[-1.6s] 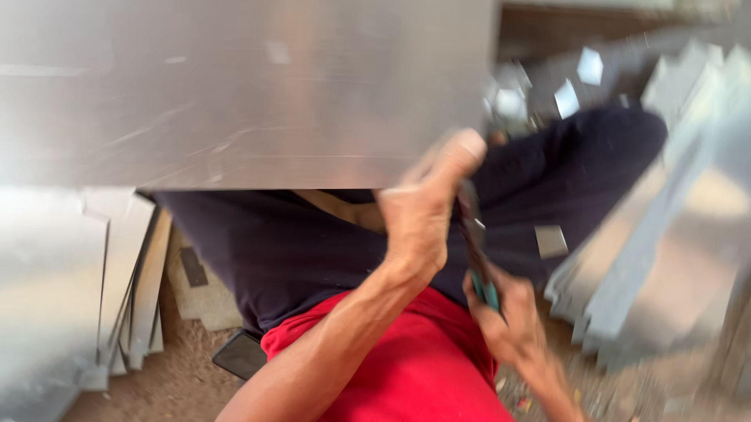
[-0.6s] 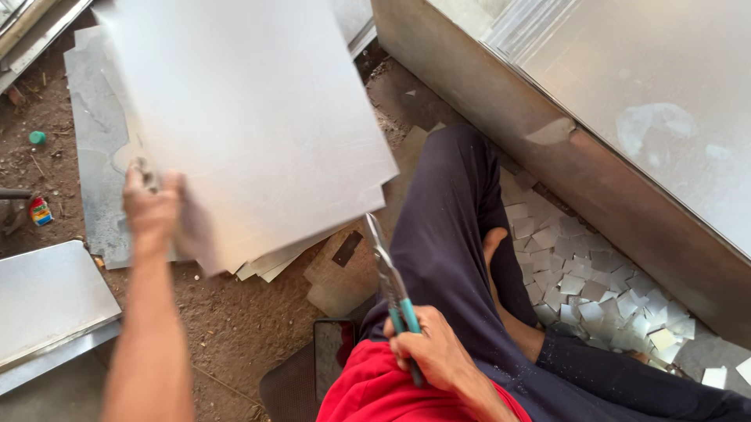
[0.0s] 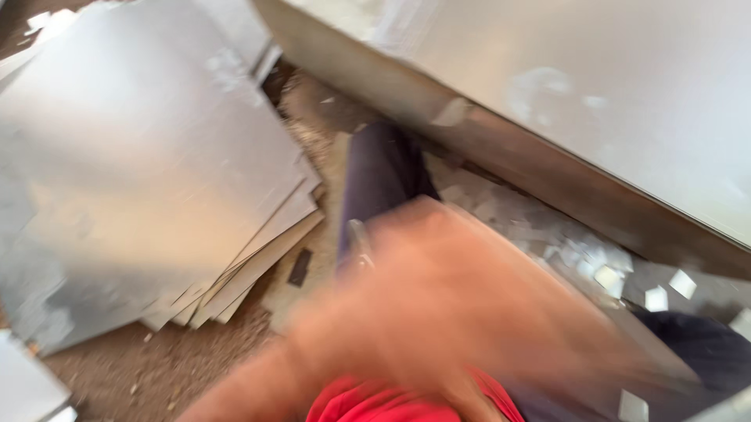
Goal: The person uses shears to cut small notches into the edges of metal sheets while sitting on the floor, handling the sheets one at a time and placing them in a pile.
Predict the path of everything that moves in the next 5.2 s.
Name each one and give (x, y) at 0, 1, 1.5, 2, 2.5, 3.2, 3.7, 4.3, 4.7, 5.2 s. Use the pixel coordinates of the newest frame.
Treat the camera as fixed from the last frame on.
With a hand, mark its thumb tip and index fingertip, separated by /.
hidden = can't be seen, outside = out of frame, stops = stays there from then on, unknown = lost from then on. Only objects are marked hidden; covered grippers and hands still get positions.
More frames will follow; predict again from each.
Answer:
teal-handled metal shears: (360, 246) (419, 305) (489, 306) (480, 266) (489, 269) (550, 339) (553, 340) (562, 355) (513, 328) (489, 274)
thin metal sheet: (598, 76) (598, 76) (623, 111) (605, 156) (603, 173) (427, 157) (425, 166) (446, 159) (602, 209) (609, 212)
left hand: (418, 204)/(427, 171) (517, 103)/(503, 54) (453, 182)/(454, 174) (449, 195)/(453, 188) (454, 177)/(456, 184) (575, 270)/(573, 265) (585, 283)/(586, 276) (579, 262)/(553, 237) (474, 209)/(475, 203) (475, 208)/(476, 206)
right hand: (389, 341)/(373, 336) (416, 358)/(407, 351) (488, 374)/(476, 360) (472, 339)/(455, 289) (480, 324)/(474, 321) (512, 391)/(501, 348) (516, 385)/(507, 368) (528, 408)/(522, 404) (499, 389)/(484, 372) (467, 340)/(457, 301)

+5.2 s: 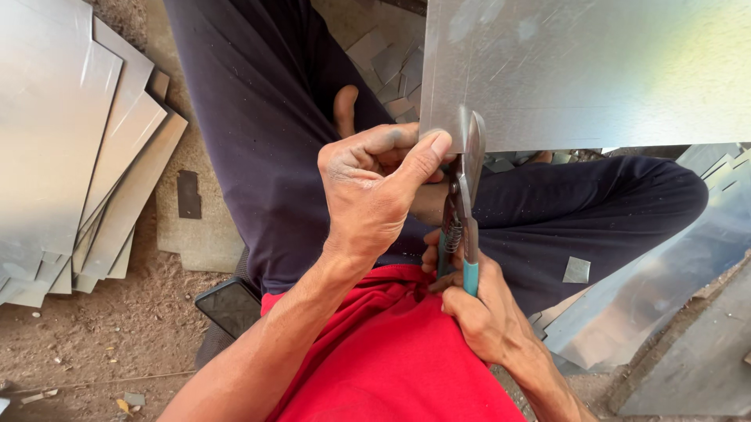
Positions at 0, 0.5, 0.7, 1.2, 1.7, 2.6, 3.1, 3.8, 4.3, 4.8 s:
teal-handled metal shears: (465, 205) (469, 212) (494, 243) (547, 234) (547, 229) (499, 233) (441, 177) (445, 173) (551, 267) (553, 240)
thin metal sheet: (587, 59) (607, 86) (603, 72) (484, 39) (490, 51) (425, 11) (530, 4) (537, 18) (488, 35) (521, 52)
left hand: (439, 141)/(440, 135) (473, 56)/(458, 96) (494, 82)/(482, 115) (594, 171)/(584, 154) (600, 178)/(590, 164) (146, 61)/(155, 48) (396, 103)/(398, 90) outside/(386, 39) (589, 181)/(576, 177) (597, 189)/(593, 179)
right hand: (452, 296)/(431, 244) (456, 285)/(451, 285) (497, 312)/(476, 281) (516, 301)/(502, 248) (518, 283)/(506, 279) (483, 293)/(470, 287) (435, 272)/(409, 217) (448, 250)/(436, 244) (513, 325)/(497, 274) (519, 303)/(508, 276)

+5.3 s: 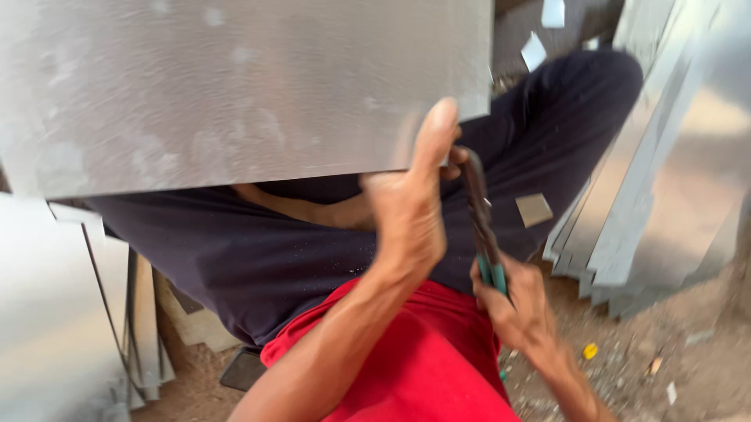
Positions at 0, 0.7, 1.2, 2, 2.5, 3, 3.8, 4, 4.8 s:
teal-handled metal shears: (482, 223) (397, 216) (394, 197) (484, 210) (484, 186) (491, 206) (242, 348) (228, 364) (326, 229)
thin metal sheet: (246, 82) (352, 45) (325, 61) (265, 88) (280, 86) (178, 79) outside outside (62, 343)
left hand: (400, 126)/(391, 118) (292, 171)/(298, 161) (293, 172)/(300, 162) (445, 123)/(448, 113) (460, 128)/(458, 113) (446, 113)/(437, 106) outside outside outside
right hand: (489, 283)/(484, 278) (414, 304)/(384, 262) (410, 271)/(404, 269) (466, 287)/(446, 240) (466, 260)/(454, 249) (489, 269)/(481, 267) (271, 379)/(255, 375) (263, 388)/(262, 385) (374, 292)/(361, 283)

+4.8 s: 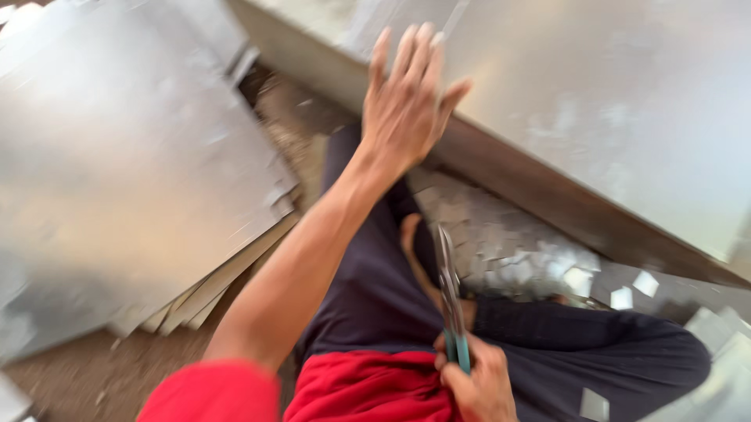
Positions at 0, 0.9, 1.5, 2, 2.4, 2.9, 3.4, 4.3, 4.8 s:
teal-handled metal shears: (452, 299) (460, 294) (463, 289) (538, 369) (544, 356) (537, 356) (556, 385) (474, 311) (491, 343)
thin metal sheet with scribed lines: (587, 94) (537, 172) (522, 183) (458, 175) (489, 200) (495, 200) (471, 181) (548, 218) (569, 240)
left hand: (468, 89)/(440, 44) (436, 229)/(439, 223) (433, 208)/(429, 217) (518, 261)/(510, 277) (564, 298)/(561, 295) (563, 290)/(558, 289) (387, 175)/(395, 178) (457, 248)/(459, 245) (487, 209)/(485, 221)
right hand: (454, 369)/(443, 355) (453, 366)/(435, 320) (452, 347)/(451, 348) outside/(495, 381) (516, 410)/(504, 365) (517, 404)/(512, 399) outside/(508, 416) (462, 374)/(450, 348) (489, 402)/(475, 389)

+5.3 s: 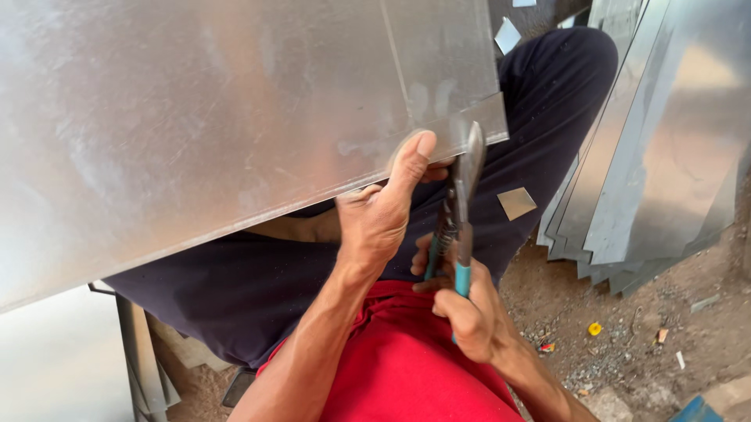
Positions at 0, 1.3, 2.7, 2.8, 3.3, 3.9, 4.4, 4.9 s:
teal-handled metal shears: (459, 217) (446, 220) (410, 226) (442, 210) (432, 193) (451, 217) (357, 226) (318, 213)
thin metal sheet with scribed lines: (235, 105) (114, 155) (71, 146) (63, 153) (168, 131) (57, 147) (31, 170) outside
left hand: (425, 146)/(426, 133) outside (232, 161)/(269, 184) (307, 158)/(318, 174) (383, 147)/(383, 133) (266, 165)/(273, 154) (200, 202)/(211, 188) (203, 204)/(205, 193)
right hand: (446, 297)/(424, 248) (451, 278)/(441, 275) (432, 292)/(405, 261) (442, 296)/(415, 258) (437, 282)/(414, 248) (463, 269)/(457, 264) (389, 306)/(362, 270) (349, 293)/(331, 266)

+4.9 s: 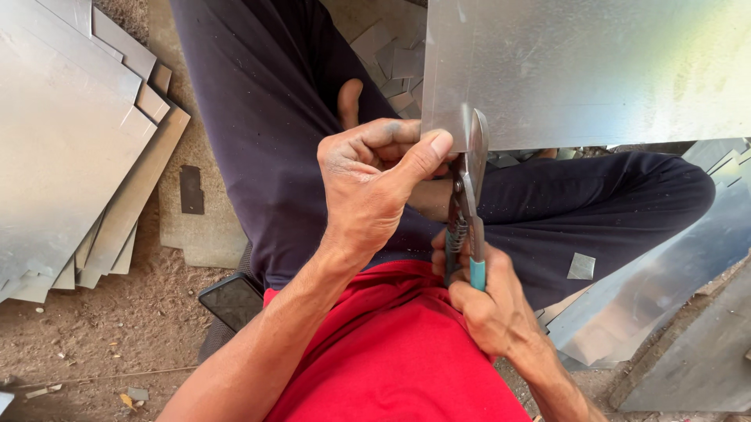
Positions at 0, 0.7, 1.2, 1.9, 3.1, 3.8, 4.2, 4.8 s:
teal-handled metal shears: (468, 202) (535, 262) (559, 235) (512, 249) (281, 268) (356, 227) (482, 220) (408, 198)
thin metal sheet with scribed lines: (587, 64) (594, 44) (629, 75) outside outside outside stops
left hand: (441, 140)/(440, 130) (508, 131)/(499, 168) (591, 179)/(586, 172) (567, 151)/(548, 143) outside outside (309, 73)/(305, 58) (325, 126)/(335, 110)
right hand: (462, 286)/(443, 252) (520, 328)/(492, 290) (530, 302)/(513, 255) (514, 305)/(513, 294) (324, 308)/(309, 308) (387, 291)/(373, 286) (470, 284)/(456, 268) (407, 300)/(381, 236)

